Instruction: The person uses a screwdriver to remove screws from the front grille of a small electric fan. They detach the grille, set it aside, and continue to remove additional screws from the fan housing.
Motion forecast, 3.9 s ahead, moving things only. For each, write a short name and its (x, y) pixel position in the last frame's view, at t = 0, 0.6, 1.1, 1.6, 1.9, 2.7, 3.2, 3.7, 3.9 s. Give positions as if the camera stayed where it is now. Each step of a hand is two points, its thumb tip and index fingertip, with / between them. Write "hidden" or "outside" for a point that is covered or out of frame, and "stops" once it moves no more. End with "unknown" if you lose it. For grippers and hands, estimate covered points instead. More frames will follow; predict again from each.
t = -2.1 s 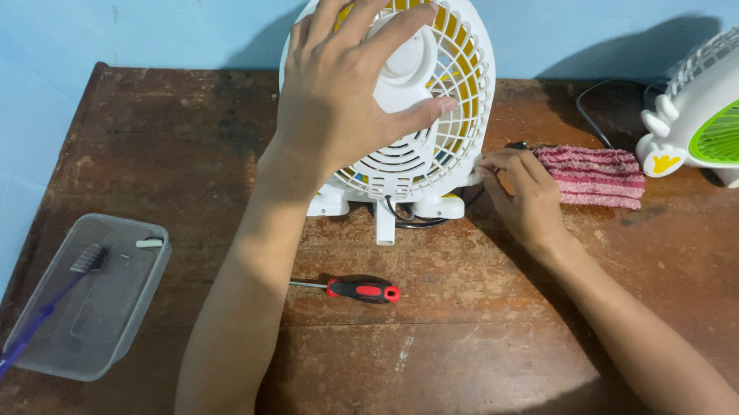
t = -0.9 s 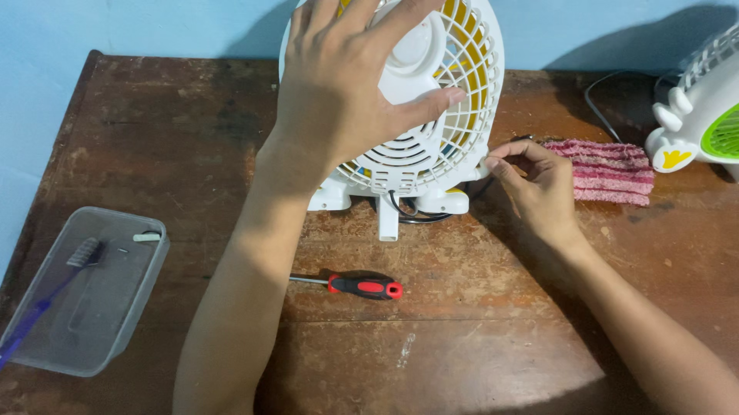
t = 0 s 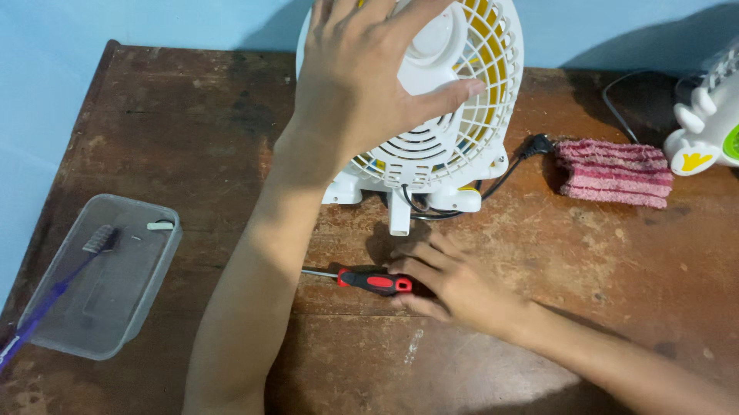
red and black screwdriver: (363, 280) (628, 205) (583, 192) (588, 194) (606, 165) (637, 156) (633, 157) (625, 158) (624, 160)
right hand: (401, 304)/(400, 265) (652, 242)/(688, 188) (588, 223)/(635, 181) (588, 228)/(641, 185) (633, 184)/(653, 155) (680, 174)/(695, 139) (674, 180)/(692, 143) (664, 182)/(684, 145) (658, 184)/(680, 149)

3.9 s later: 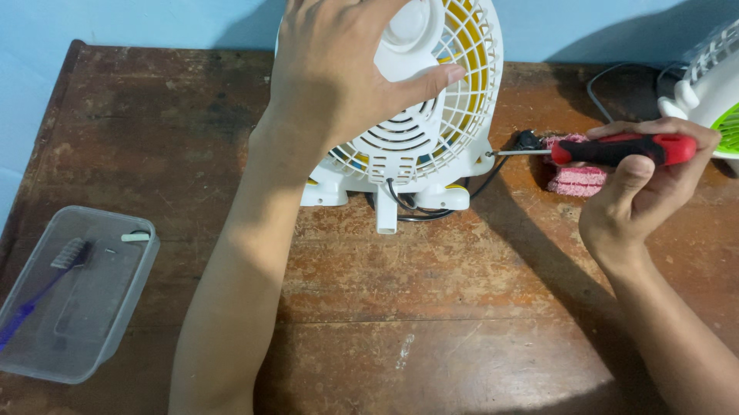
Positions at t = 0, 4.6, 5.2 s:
red and black screwdriver: (599, 151) (567, 249) (567, 249)
left hand: (447, 80)/outside (427, 94)/(397, 16) (429, 94)/(404, 10)
right hand: (631, 173)/(651, 138) (458, 248)/(456, 231) (451, 254)/(447, 238)

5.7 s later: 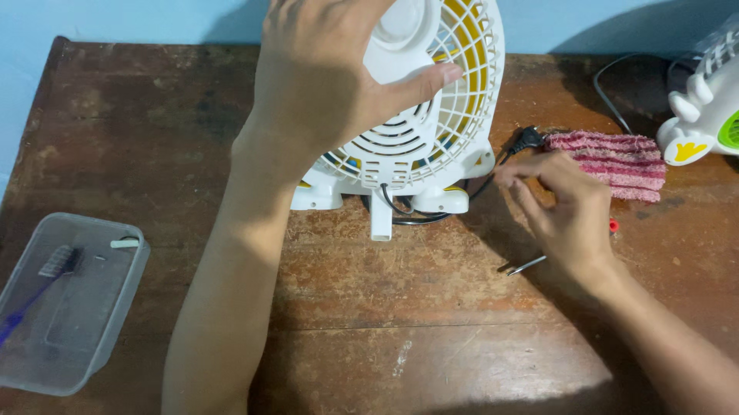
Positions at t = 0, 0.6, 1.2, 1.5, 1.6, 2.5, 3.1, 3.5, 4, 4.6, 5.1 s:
red and black screwdriver: (566, 248) (566, 248) (566, 248) (566, 248) (566, 248) (566, 248) (645, 213) (577, 192) (548, 196) (593, 120) (538, 193)
small metal screw: (498, 171) (485, 157) hidden hidden hidden (480, 161) stops
right hand: (510, 186)/(506, 171) (495, 165)/(497, 155) (486, 163)/(487, 152) (487, 162)/(488, 154) (487, 157)/(490, 150) (530, 194)/(529, 161) (646, 212)/(662, 181) (575, 191)/(619, 165) (544, 198)/(581, 171) (603, 95)/(623, 92) (524, 197)/(573, 168)

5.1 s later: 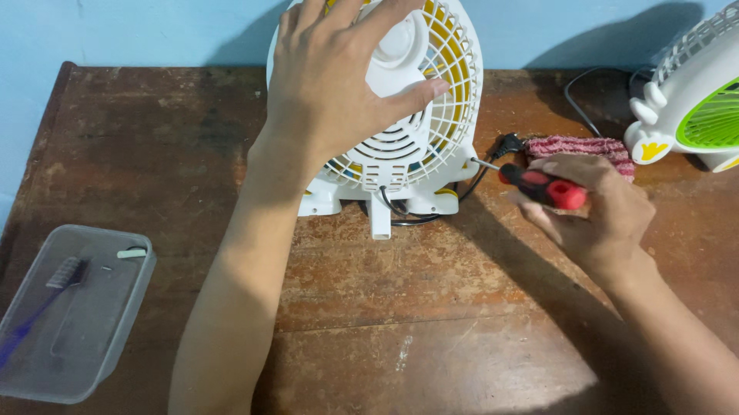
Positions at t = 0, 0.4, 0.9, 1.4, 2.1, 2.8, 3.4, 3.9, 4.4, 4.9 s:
white and yellow electric fan: (379, 100) (378, 101) (377, 104) (382, 103) (390, 103) (381, 109) (383, 110) (413, 88) (346, 140) (338, 131)
red and black screwdriver: (529, 182) (515, 184) (526, 185) (530, 197) (460, 275) stops
left hand: (437, 88)/outside (433, 87)/outside (440, 93)/(415, 1) (440, 98)/(412, 8) (446, 97)/(426, 19) (447, 118)/(426, 14) (423, 112)/outside (389, 140)/(281, 5) (394, 80)/(378, 15) (360, 54)/(380, 2)
right hand: (515, 195)/(558, 165) (514, 200)/(531, 180) (511, 184)/(526, 166) (484, 184)/(507, 164) (471, 162)/(476, 136) (470, 161)/(472, 138) (488, 151)/(477, 146) (545, 62)/(538, 60) (435, 43)/(425, 27) outside/(435, 9)

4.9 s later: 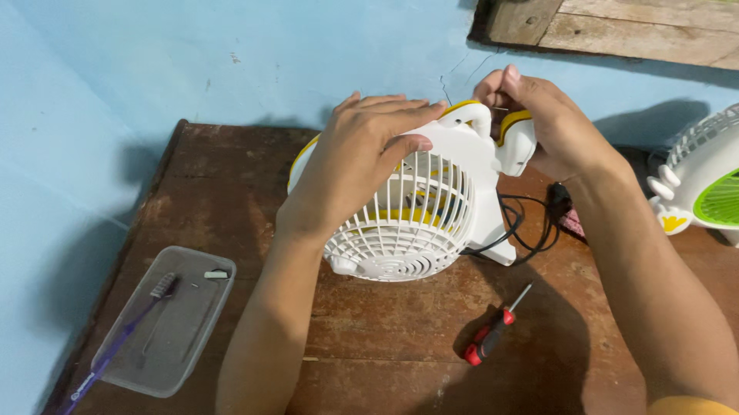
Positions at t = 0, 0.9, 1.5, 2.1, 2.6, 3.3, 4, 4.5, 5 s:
white and yellow electric fan: (402, 194) (404, 195) (404, 190) (402, 189) (403, 192) (409, 195) (414, 209) (413, 204) (418, 194)
left hand: (428, 142)/(445, 108) (427, 148)/(439, 117) (429, 144)/(436, 123) (429, 140)/(439, 106) (431, 144)/(437, 117) (443, 172)/(449, 142) (447, 161)/(451, 142) (445, 156)/(448, 133) (437, 138)/(443, 118)
right hand: (514, 69)/(484, 108) (547, 98)/(500, 128) (550, 78)/(508, 109) (558, 116)/(505, 101) (483, 152)/(513, 96) (481, 168)/(491, 132) (543, 118)/(534, 109) (585, 107)/(568, 105) outside/(544, 413)

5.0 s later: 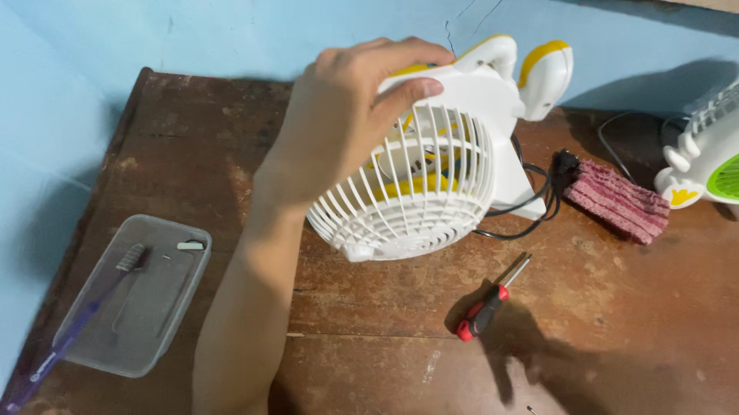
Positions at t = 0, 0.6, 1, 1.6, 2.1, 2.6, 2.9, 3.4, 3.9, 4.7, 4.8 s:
white and yellow electric fan: (410, 159) (373, 145) (383, 145) (407, 143) (405, 138) (406, 136) (409, 136) (409, 141) (411, 140) (422, 139) (415, 142)
red and black screwdriver: (490, 303) (490, 303) (490, 303) (490, 303) (490, 303) (490, 303) (490, 303) (490, 303) (490, 303) (513, 301) (538, 293)
small metal screw: (531, 409) hidden hidden (555, 89) (466, 33) hidden hidden hidden hidden hidden hidden
left hand: (436, 89)/(444, 62) (364, 54)/(383, 31) (374, 61)/(391, 39) (426, 46)/(435, 33) (429, 40)/(433, 25) (430, 39)/(437, 28) (432, 41)/(438, 29) (435, 49)/(453, 9) (441, 56)/(477, 25) (445, 48)/(463, 5) (442, 49)/(457, 4)
right hand: (554, 403)/(529, 378) (526, 406)/(527, 401) (530, 348)/(510, 323) (564, 98)/(565, 87) (480, 42)/(481, 25) (464, 27)/(471, 13) (463, 24)/(471, 4) (465, 29)/(478, 13) (482, 42)/(522, 22) (491, 340)/(497, 304) (521, 328)/(527, 296)

